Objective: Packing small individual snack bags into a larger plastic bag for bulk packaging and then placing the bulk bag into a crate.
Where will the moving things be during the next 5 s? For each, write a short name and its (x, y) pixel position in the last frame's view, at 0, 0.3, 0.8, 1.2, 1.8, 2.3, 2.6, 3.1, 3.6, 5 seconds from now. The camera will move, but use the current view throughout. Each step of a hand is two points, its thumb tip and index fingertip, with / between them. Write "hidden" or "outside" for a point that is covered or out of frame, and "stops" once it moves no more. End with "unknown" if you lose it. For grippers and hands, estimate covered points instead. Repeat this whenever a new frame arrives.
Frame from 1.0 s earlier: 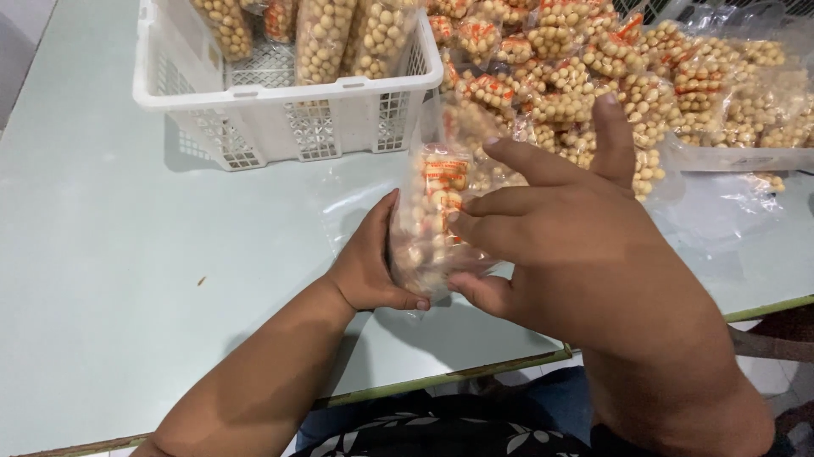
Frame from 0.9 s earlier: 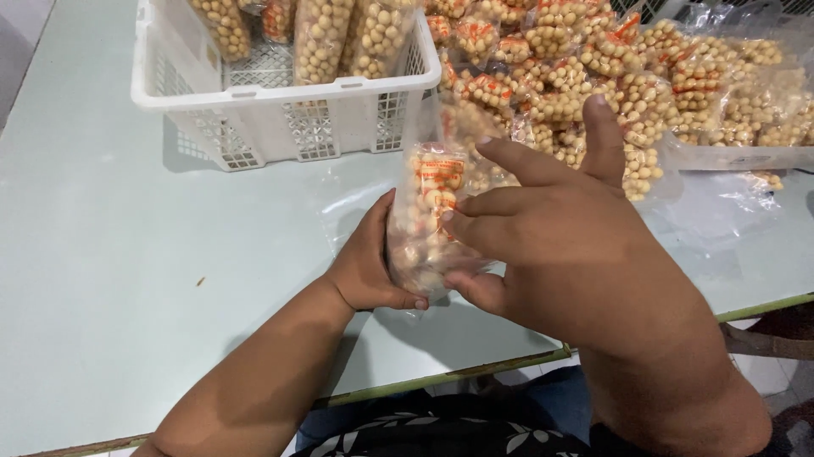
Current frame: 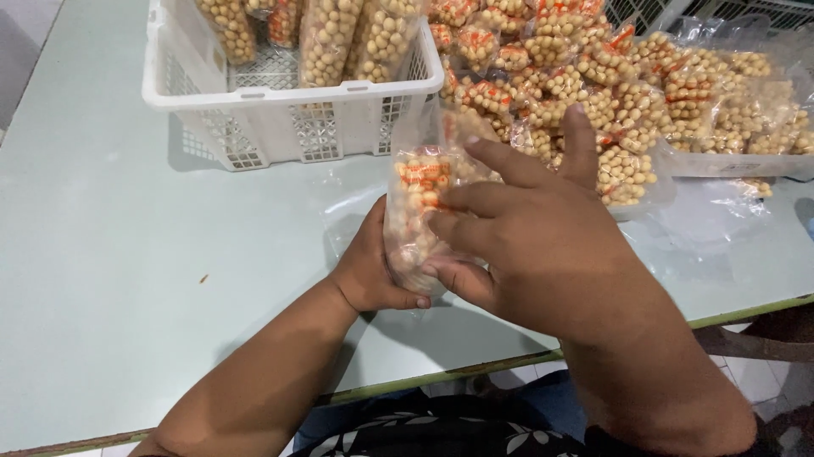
large clear plastic bag filled with snack packets: (432, 213) (440, 217) (415, 223) (416, 216) (388, 221) (378, 216) (377, 210) (385, 164) outside outside
left hand: (430, 303)/(420, 190) (423, 308)/(400, 190) (406, 329)/(369, 186) (417, 330)/(380, 173) (415, 319)/(406, 209) (417, 292)/(372, 189) (427, 267)/(329, 201) (401, 185)/(321, 115) outside outside
right hand: (437, 270)/(446, 233) (548, 205)/(540, 123) (466, 242)/(440, 165) (477, 245)/(453, 170) (436, 277)/(408, 179) (421, 308)/(424, 192) (411, 286)/(428, 193) (462, 220)/(432, 187) (447, 218)/(404, 218) (400, 257)/(387, 250)

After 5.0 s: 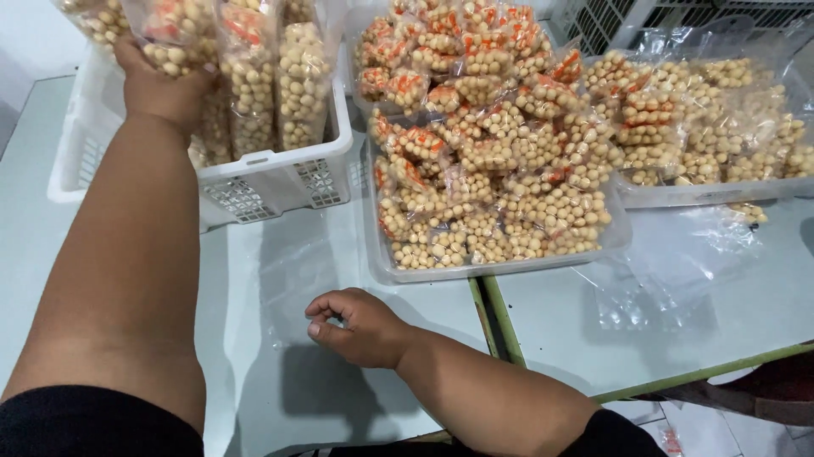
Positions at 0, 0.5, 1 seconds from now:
left hand: (205, 68)/(146, 39) (212, 83)/(154, 58) (206, 79)/(170, 76)
right hand: (313, 327)/(308, 315) (311, 336)/(305, 324) (313, 341)/(307, 333)

